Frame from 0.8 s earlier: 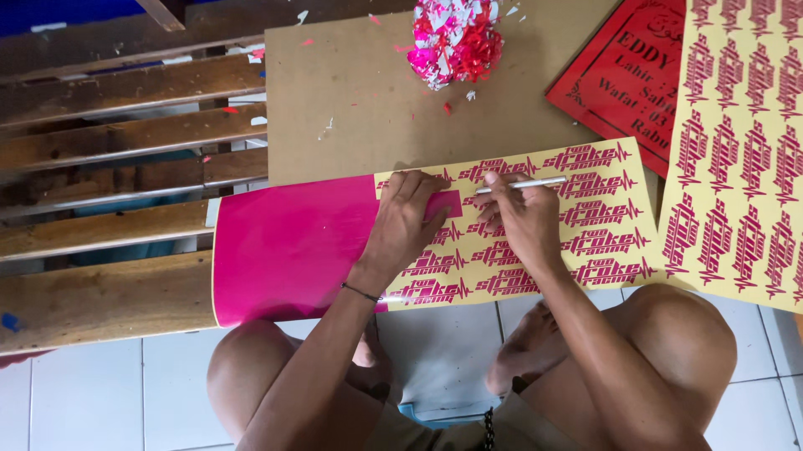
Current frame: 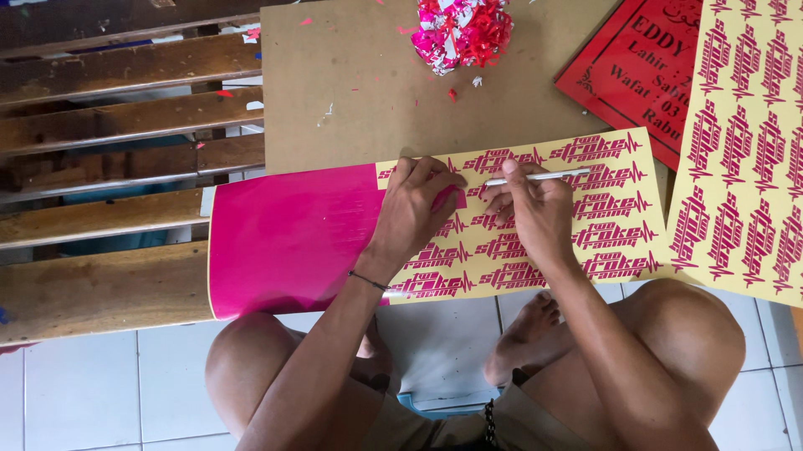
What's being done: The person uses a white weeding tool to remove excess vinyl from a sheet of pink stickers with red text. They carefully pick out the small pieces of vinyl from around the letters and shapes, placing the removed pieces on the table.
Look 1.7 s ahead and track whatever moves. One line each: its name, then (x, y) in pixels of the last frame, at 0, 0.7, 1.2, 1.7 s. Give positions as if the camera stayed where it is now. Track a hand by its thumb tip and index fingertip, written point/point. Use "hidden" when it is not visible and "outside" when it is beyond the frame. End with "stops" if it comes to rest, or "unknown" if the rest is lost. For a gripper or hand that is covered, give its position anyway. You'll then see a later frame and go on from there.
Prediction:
strip of excess pink vinyl: (449, 198) (431, 201) (420, 196) (422, 192)
left hand: (456, 192)/(462, 186) (446, 191)/(448, 193) (435, 197)/(441, 182) (418, 176)/(428, 177)

